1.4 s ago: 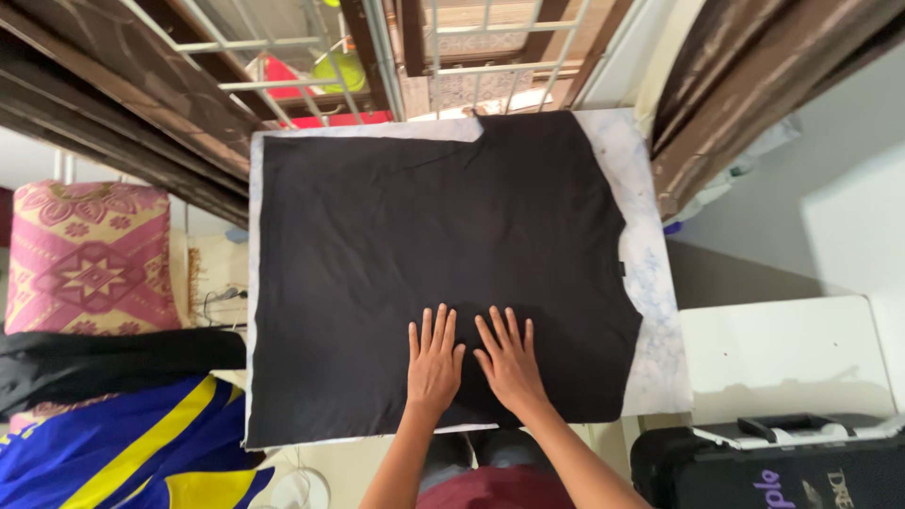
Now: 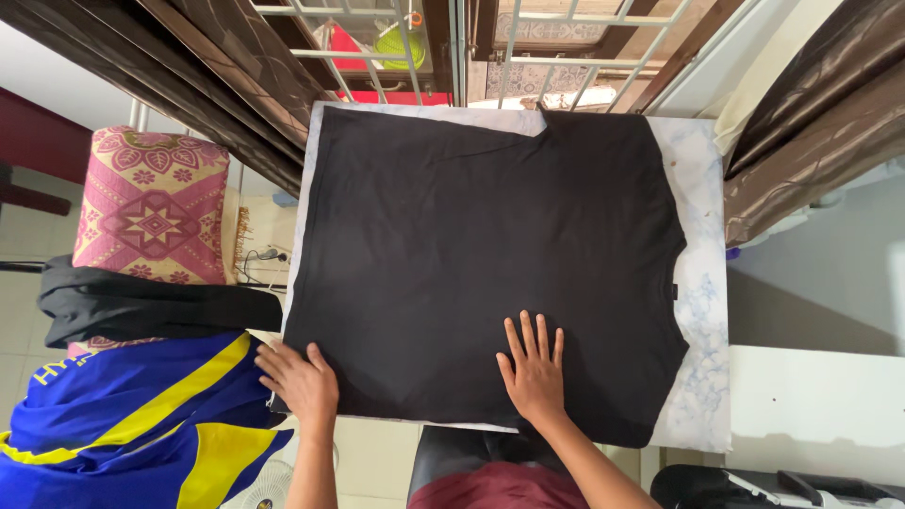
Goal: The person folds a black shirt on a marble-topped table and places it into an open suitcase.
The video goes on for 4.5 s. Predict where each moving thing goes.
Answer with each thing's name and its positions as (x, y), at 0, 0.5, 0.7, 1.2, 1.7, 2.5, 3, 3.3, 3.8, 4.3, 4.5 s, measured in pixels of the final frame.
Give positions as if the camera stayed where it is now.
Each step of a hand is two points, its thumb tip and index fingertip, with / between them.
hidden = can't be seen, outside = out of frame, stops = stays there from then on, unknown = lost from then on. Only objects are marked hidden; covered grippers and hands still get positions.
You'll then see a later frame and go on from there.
black T-shirt: (484, 269) (480, 267) (477, 265) (480, 257) (478, 257) (472, 256) (470, 255) (471, 257) (470, 258) (467, 251) (468, 251)
left hand: (320, 342)/(283, 331) (481, 316)/(474, 283) (444, 308)/(435, 272) (385, 282)/(362, 251) (369, 295)/(361, 264) (356, 346)/(337, 313) (398, 334)/(380, 304) (331, 336)/(299, 316) (461, 269)/(457, 234) (310, 235)/(274, 216) (408, 241)/(396, 206)
right hand: (499, 355)/(510, 319) (495, 316)/(506, 287) (491, 300)/(505, 268) (494, 297)/(507, 265) (495, 299)/(507, 266) (497, 297)/(507, 264) (498, 299)/(507, 265) (497, 300)/(508, 266) (466, 256)/(473, 226) (463, 243)/(472, 213) (464, 242)/(472, 212)

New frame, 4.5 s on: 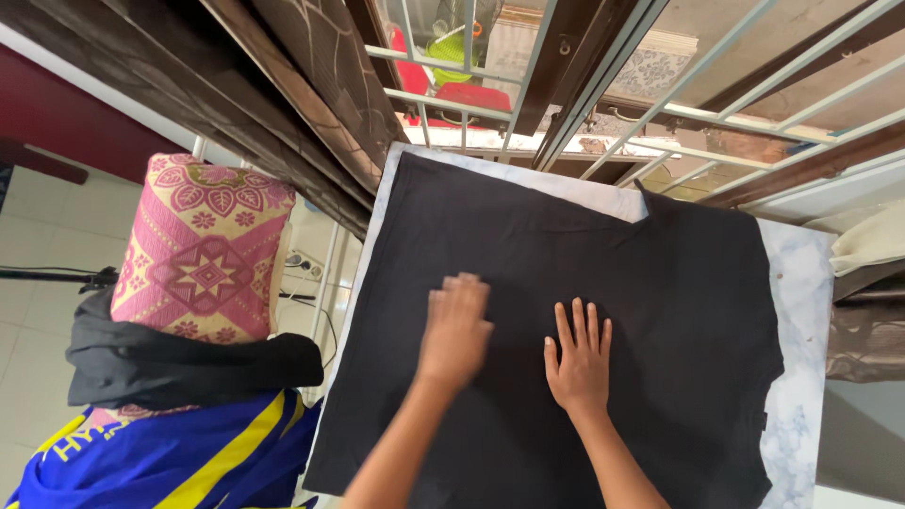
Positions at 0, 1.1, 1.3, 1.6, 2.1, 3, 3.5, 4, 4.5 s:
left hand: (486, 329)/(477, 287) (535, 317)/(546, 281) (456, 250)/(456, 213) (478, 234)/(472, 195) (429, 183)/(405, 150) (424, 222)/(409, 190) (537, 282)/(539, 251) stops
right hand: (549, 340)/(561, 305) (550, 341)/(559, 308) (548, 340)/(558, 307) (548, 335)/(557, 305) (545, 333)/(554, 304) (549, 334)/(558, 302) (549, 334)/(563, 302) (680, 302)/(697, 271) (711, 276)/(742, 255)

